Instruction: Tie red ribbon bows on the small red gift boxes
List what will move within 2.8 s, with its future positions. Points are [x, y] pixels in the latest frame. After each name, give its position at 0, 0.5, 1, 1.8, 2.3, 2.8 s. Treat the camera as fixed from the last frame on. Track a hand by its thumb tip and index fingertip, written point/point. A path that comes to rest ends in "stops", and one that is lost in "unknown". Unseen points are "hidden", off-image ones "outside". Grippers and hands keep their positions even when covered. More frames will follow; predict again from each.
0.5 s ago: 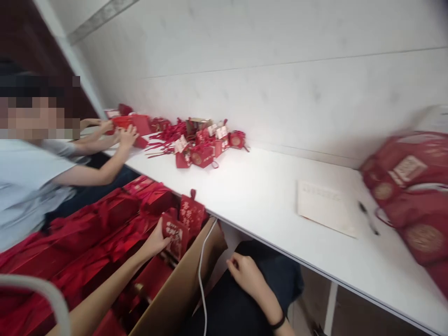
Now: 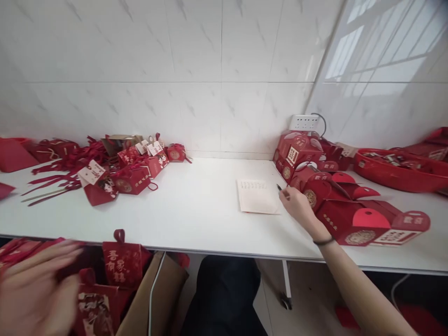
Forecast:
clear pen with black tip: [281, 190] [279, 186] [262, 186] [266, 189] stops
lined paper notebook: [257, 197] [257, 195] [253, 203] stops
left hand: [132, 273]/[138, 262] [264, 218]/[266, 211] [284, 249]/[277, 225] stops
right hand: [282, 195]/[281, 198] [282, 188]/[279, 184] [253, 185]/[257, 186] [253, 190]/[260, 195] stops

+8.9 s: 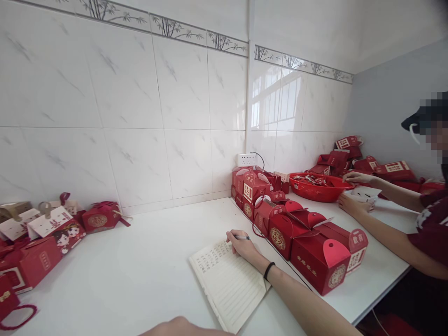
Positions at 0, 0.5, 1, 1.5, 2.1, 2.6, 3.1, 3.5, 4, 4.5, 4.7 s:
small red gift box with ribbon bow: hidden hidden [55, 290] [108, 262] [213, 245] [214, 257] stops
clear pen with black tip: [240, 237] [240, 238] [245, 238] [244, 238] [244, 237] [248, 241] [246, 242] [249, 238] [246, 241] stops
right hand: [228, 233]/[227, 243] [228, 233]/[227, 243] [229, 233]/[230, 244] [228, 233]/[230, 243] [230, 225]/[228, 233] [229, 228]/[228, 239] [226, 233]/[231, 244] [226, 236]/[233, 244] [225, 238]/[231, 245] [225, 242]/[232, 248] [227, 246]/[233, 251]

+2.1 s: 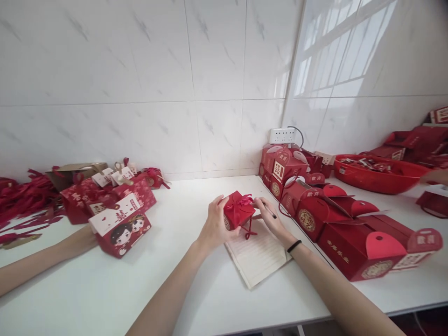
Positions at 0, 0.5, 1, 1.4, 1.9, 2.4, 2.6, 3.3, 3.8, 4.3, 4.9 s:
small red gift box with ribbon bow: [238, 211] [238, 220] [239, 219] [238, 222] stops
clear pen with black tip: [268, 210] [272, 214] [270, 215] [273, 212] [270, 214] [271, 215] [272, 216] [276, 219] [280, 224] [283, 224] [251, 251]
left hand: [236, 224]/[229, 196] [232, 237]/[235, 212] [230, 202]/[232, 216] [239, 219]/[237, 215] [238, 217]/[238, 215] [235, 212]/[237, 214] [234, 212]/[235, 214] [234, 212]/[236, 214] [235, 212]/[236, 215] [235, 213]/[236, 215] [227, 208]/[236, 214]
right hand: [255, 197]/[252, 205] [254, 199]/[252, 209] [251, 203]/[255, 214] [250, 207]/[256, 214] [249, 208]/[254, 214] [249, 211]/[255, 217] [250, 215]/[256, 220] [252, 220]/[259, 224] [255, 226]/[267, 229] [259, 231]/[272, 231] [232, 251]/[236, 244]

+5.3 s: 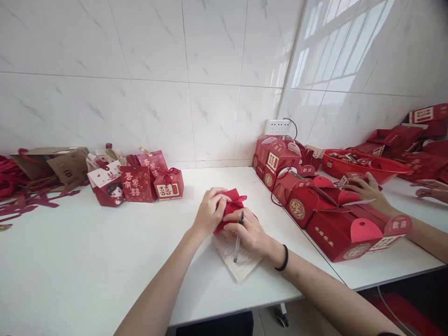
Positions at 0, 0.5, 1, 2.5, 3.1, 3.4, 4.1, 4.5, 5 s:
clear pen with black tip: [239, 237] [237, 239] [242, 243] [255, 212] [254, 215] [252, 216] [250, 217] [251, 214] [251, 214]
left hand: [222, 197]/[231, 204] [223, 197]/[232, 204] [227, 206]/[229, 205] [230, 207]/[232, 208] stops
right hand: [228, 227]/[224, 229] [222, 230]/[221, 228] [233, 230]/[225, 235] [245, 202]/[246, 201] [246, 204]/[246, 204] [247, 205]/[248, 205] [245, 206]/[249, 209] [245, 206]/[249, 208] [248, 203]/[252, 205]

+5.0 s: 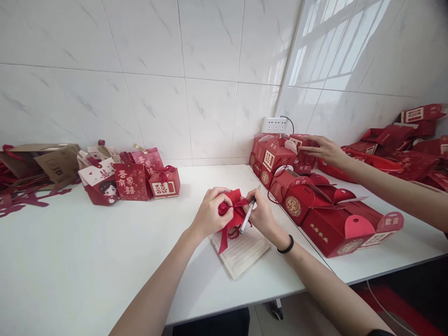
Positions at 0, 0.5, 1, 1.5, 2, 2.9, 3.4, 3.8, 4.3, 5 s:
right hand: [245, 202]/[249, 203] [244, 206]/[248, 206] [245, 202]/[248, 204] [243, 200]/[251, 209] [245, 202]/[252, 212] [243, 200]/[247, 205] [246, 200]/[251, 208] stops

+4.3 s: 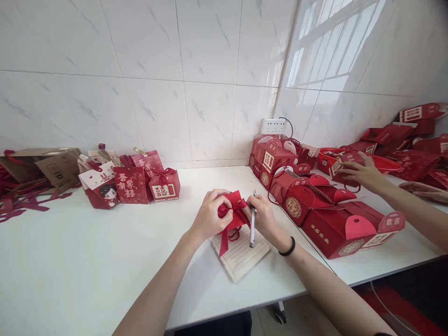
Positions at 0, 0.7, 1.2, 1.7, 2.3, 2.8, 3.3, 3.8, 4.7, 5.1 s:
clear pen with black tip: [253, 220] [253, 219] [252, 220] [253, 222] [253, 221] [254, 222] [258, 218] [258, 215] [254, 216] [258, 213]
right hand: [244, 201]/[251, 213] [245, 201]/[248, 210] [244, 203]/[251, 213] [243, 202]/[250, 213] [245, 202]/[250, 211] [244, 202]/[250, 212] [244, 200]/[249, 209] [245, 196]/[249, 203] [241, 198]/[246, 206] [247, 193]/[252, 203]

